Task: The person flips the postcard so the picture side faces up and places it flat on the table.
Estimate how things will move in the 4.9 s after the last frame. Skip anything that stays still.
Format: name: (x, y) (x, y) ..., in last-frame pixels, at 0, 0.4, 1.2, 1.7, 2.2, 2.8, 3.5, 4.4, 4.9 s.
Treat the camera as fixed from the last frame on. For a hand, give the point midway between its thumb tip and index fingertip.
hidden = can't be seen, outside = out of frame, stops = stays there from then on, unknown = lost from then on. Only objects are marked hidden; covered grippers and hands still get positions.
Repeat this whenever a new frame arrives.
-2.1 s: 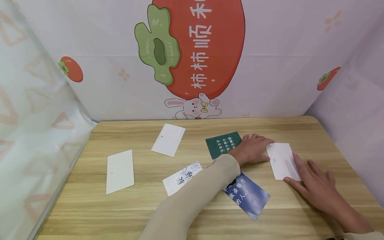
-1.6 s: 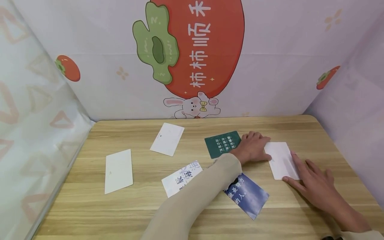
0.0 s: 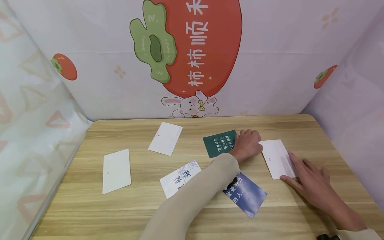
red postcard with white back: (278, 159) (279, 159) (278, 158) (282, 156) (281, 150) (288, 148) (286, 151) (277, 159) (275, 160)
left hand: (261, 144) (263, 142) (262, 143) (263, 142) (264, 140) (266, 138) (265, 146) (262, 156) (262, 156)
right hand: (287, 164) (286, 164) (285, 165) (292, 165) (299, 160) (308, 158) (312, 153) (298, 159) (297, 161)

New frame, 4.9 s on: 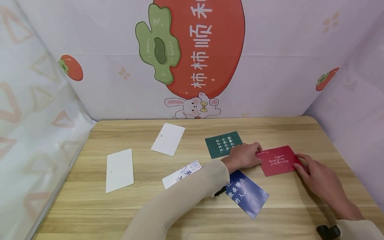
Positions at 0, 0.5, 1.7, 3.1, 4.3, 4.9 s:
left hand: (264, 157) (256, 152) (202, 146) (160, 146) stops
right hand: (299, 162) (289, 158) (231, 141) (178, 138) stops

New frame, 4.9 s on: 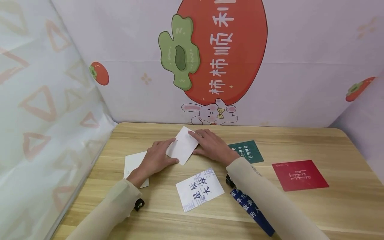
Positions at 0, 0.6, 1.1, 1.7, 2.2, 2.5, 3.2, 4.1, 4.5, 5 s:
green postcard with dense text and white back: (182, 145) (183, 147) (186, 150) (188, 152) (188, 153) (188, 151) (189, 148) (188, 144) stops
left hand: (176, 150) (175, 153) (175, 156) (175, 158) (173, 158) (173, 156) (171, 151) (169, 148) (168, 147) (167, 145)
right hand: (191, 143) (193, 144) (198, 147) (203, 151) (205, 153) (206, 151) (206, 149) (205, 145) (204, 143) (201, 143)

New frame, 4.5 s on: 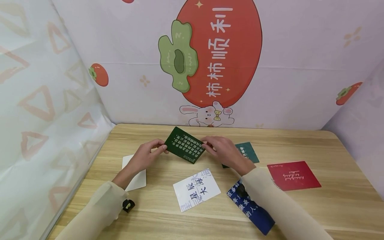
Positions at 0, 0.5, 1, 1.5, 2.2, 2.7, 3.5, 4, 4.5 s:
left hand: (166, 148) (166, 145) (164, 143) (166, 145) (166, 149) (166, 150) (163, 149) (154, 151) (144, 156)
right hand: (201, 144) (198, 144) (195, 146) (194, 151) (193, 153) (194, 153) (195, 152) (186, 156) (173, 161)

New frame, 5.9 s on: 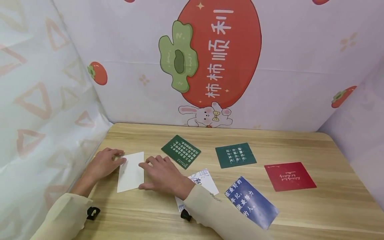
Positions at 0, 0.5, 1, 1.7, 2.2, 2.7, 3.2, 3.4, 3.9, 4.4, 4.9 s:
green postcard with two text lines and white back: (131, 172) (130, 171) (131, 172) (132, 173) (132, 173) (132, 173) (130, 172) (131, 170) (134, 165) (136, 159) (138, 158)
left hand: (122, 157) (122, 158) (122, 160) (118, 158) (119, 158) (121, 156) (119, 154) (118, 154) (119, 150) (119, 147) (120, 147)
right hand: (138, 177) (135, 181) (135, 183) (137, 181) (137, 181) (138, 180) (137, 179) (139, 178) (143, 173) (148, 166) (152, 160)

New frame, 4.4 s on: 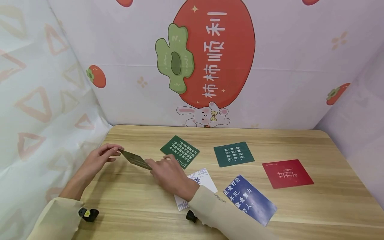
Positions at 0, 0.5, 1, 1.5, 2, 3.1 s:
green postcard with two text lines and white back: (136, 159) (137, 158) (139, 160) (138, 165) (140, 172) (140, 174)
left hand: (118, 148) (119, 148) (121, 152) (121, 156) (124, 161) (134, 153)
right hand: (147, 166) (151, 160) (154, 157) (150, 166) (149, 175) (170, 159)

